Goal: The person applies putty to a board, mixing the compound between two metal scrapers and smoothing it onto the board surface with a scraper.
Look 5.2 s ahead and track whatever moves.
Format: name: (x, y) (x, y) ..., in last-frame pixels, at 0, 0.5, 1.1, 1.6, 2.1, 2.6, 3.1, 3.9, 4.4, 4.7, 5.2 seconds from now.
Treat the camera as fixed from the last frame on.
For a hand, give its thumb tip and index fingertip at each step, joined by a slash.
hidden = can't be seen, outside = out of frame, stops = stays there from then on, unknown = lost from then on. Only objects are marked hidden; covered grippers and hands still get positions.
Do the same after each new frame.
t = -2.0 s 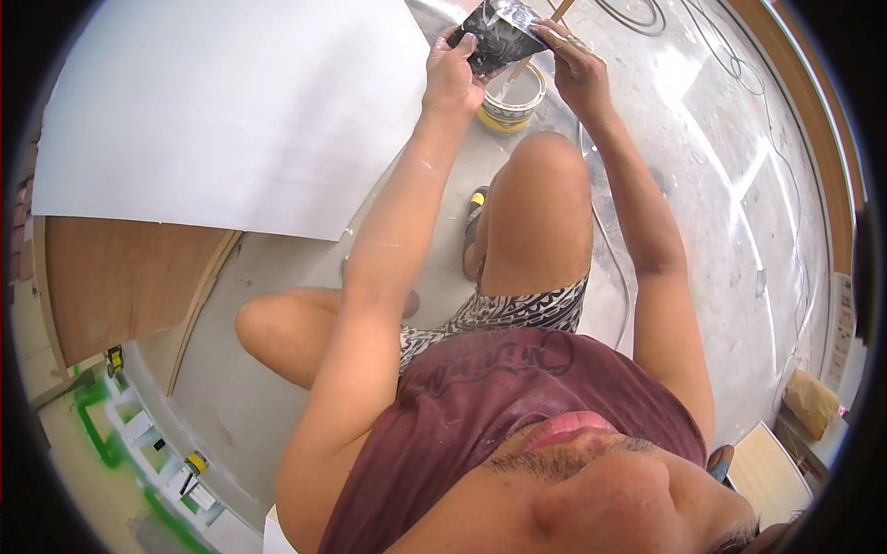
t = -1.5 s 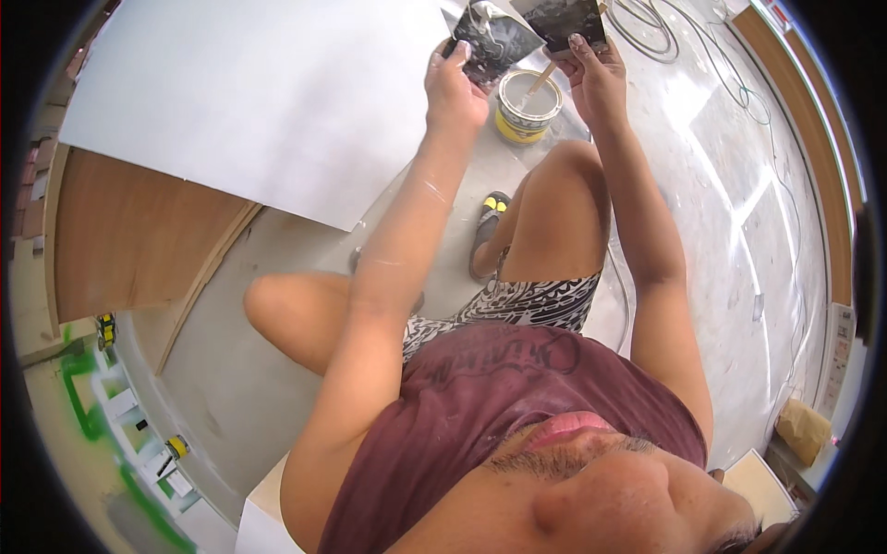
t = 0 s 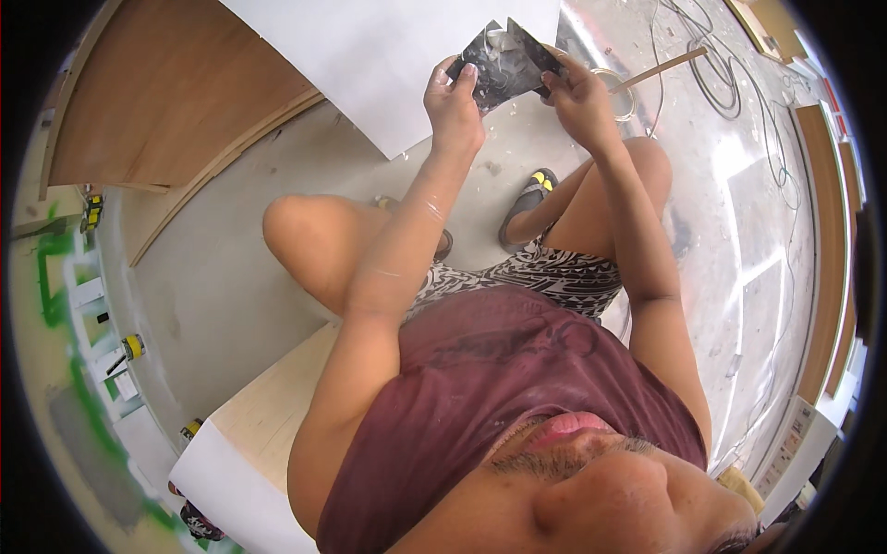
wide putty-smeared metal scraper: (491, 65) (484, 72) (513, 90) (458, 90) (445, 103) (458, 110) (434, 114) (351, 92) (368, 90) (361, 94) (361, 97)
dark rectangular metal scraper: (532, 54) (525, 79) (539, 72) (519, 80) (521, 85) (510, 100) (552, 45) (524, 15) (510, 2) (500, 6) (483, 13)
left hand: (473, 65)/(467, 53) (462, 74)/(456, 61) (485, 93)/(483, 77) (439, 93)/(436, 77) (422, 110)/(412, 93) (435, 104)/(440, 90) (403, 111)/(403, 96) (316, 91)/(325, 83) (330, 90)/(342, 78) (331, 91)/(340, 81) (330, 96)/(336, 88)
right hand: (547, 76)/(542, 53) (541, 86)/(538, 65) (548, 66)/(543, 66) (538, 78)/(551, 65) (538, 87)/(542, 66) (514, 101)/(518, 76) (565, 41)/(571, 31) outside (512, 15)/outside (570, 1)/outside outside

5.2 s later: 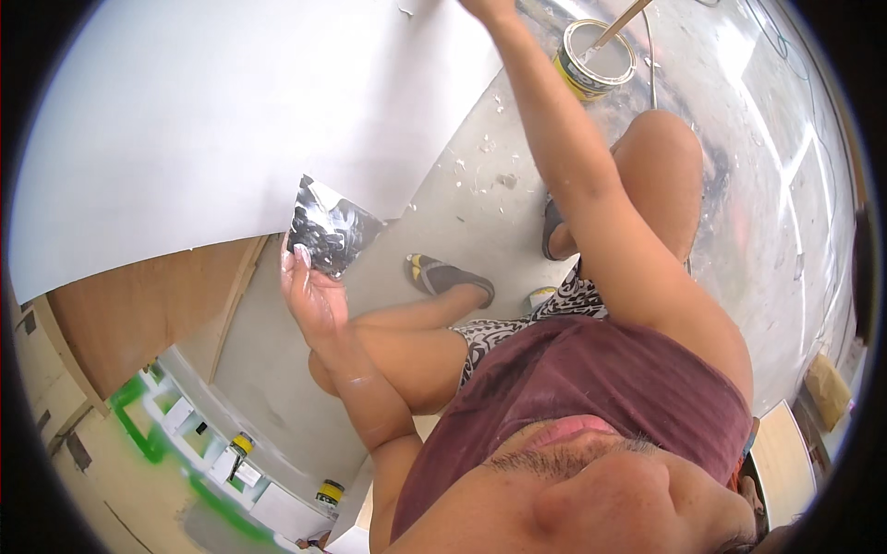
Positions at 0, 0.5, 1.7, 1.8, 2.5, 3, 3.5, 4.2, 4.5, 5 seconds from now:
dark rectangular metal scraper: (403, 31) (390, 50) (485, 5) (485, 1) outside outside outside (495, 0) (463, 7) (380, 32)
right hand: outside (420, 69)/(393, 48) outside outside outside outside outside outside outside (397, 55)/(376, 28)

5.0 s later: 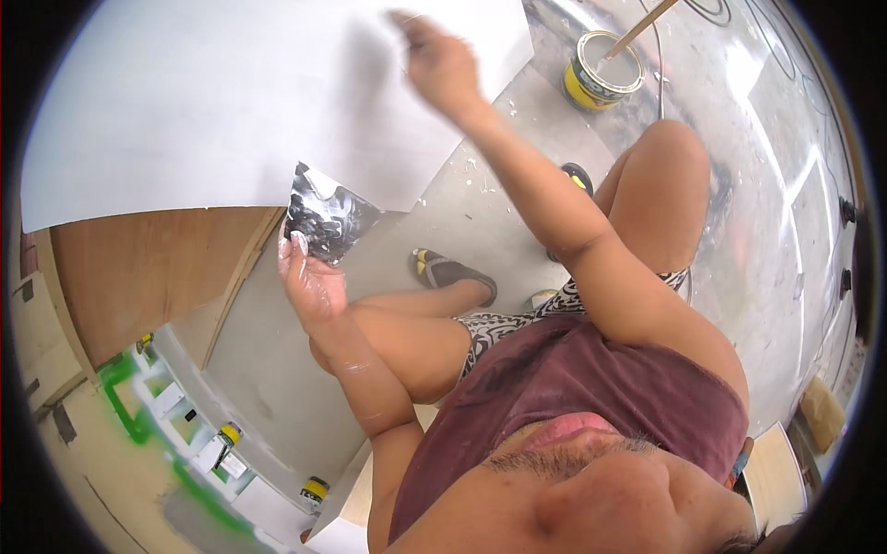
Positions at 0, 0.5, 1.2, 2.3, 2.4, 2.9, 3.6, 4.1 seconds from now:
wide putty-smeared metal scraper: (326, 213) (332, 206) (326, 217) (318, 225) (322, 221) (322, 220) (322, 220) (314, 229)
dark rectangular metal scraper: (402, 24) (504, 25) (385, 66) (395, 88) (482, 67) (407, 66) (466, 60) (455, 92)
left hand: (296, 234)/(297, 217) (298, 236)/(297, 215) (296, 243)/(296, 226) (286, 250)/(287, 237) (290, 244)/(290, 230) (290, 248)/(289, 234) (289, 246)/(287, 225) (286, 253)/(284, 236)
right hand: (417, 47)/(399, 19) (493, 18)/(496, 11) (393, 89)/(379, 63) (399, 107)/(386, 83) (480, 64)/(483, 55) (401, 79)/(402, 54) (452, 63)/(458, 43) (449, 100)/(449, 83)

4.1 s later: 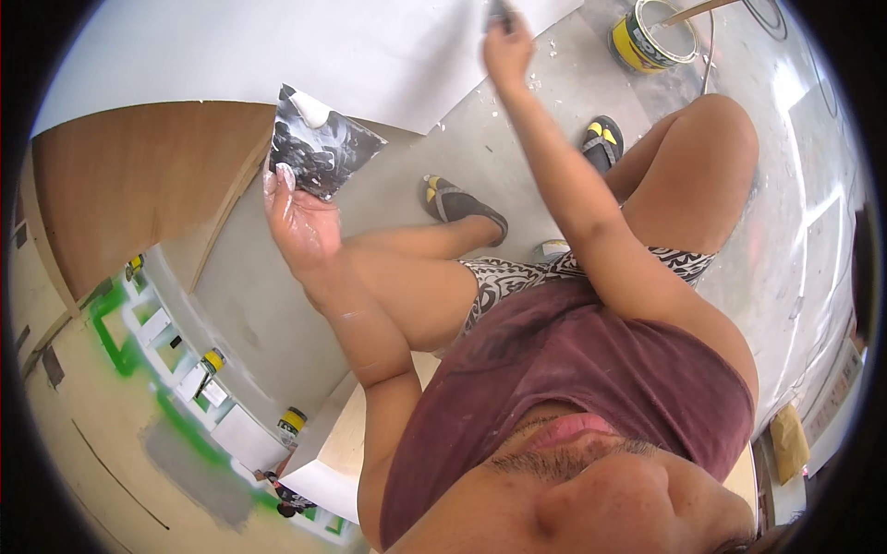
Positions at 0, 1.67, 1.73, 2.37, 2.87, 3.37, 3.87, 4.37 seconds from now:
wide putty-smeared metal scraper: (317, 143) (228, 119) (228, 132) (234, 151) (298, 105) (381, 93) (318, 114) (305, 127)
dark rectangular metal scraper: (499, 15) (506, 26) (510, 33) (307, 74) (395, 60) (449, 27) (508, 77) (495, 62)
left hand: (281, 169)/(280, 149) (209, 165)/(208, 139) (209, 177)/(207, 149) (215, 189)/(214, 166) (261, 138)/(259, 115) (347, 110)/(344, 92) (271, 139)/(272, 128) (264, 156)/(260, 143)
right hand: (491, 22)/(494, 5) (504, 15)/(501, 13) (508, 15)/(507, 13) (332, 75)/(317, 48) (386, 39)/(380, 10) outside (513, 70)/(512, 67) (492, 46)/(497, 47)

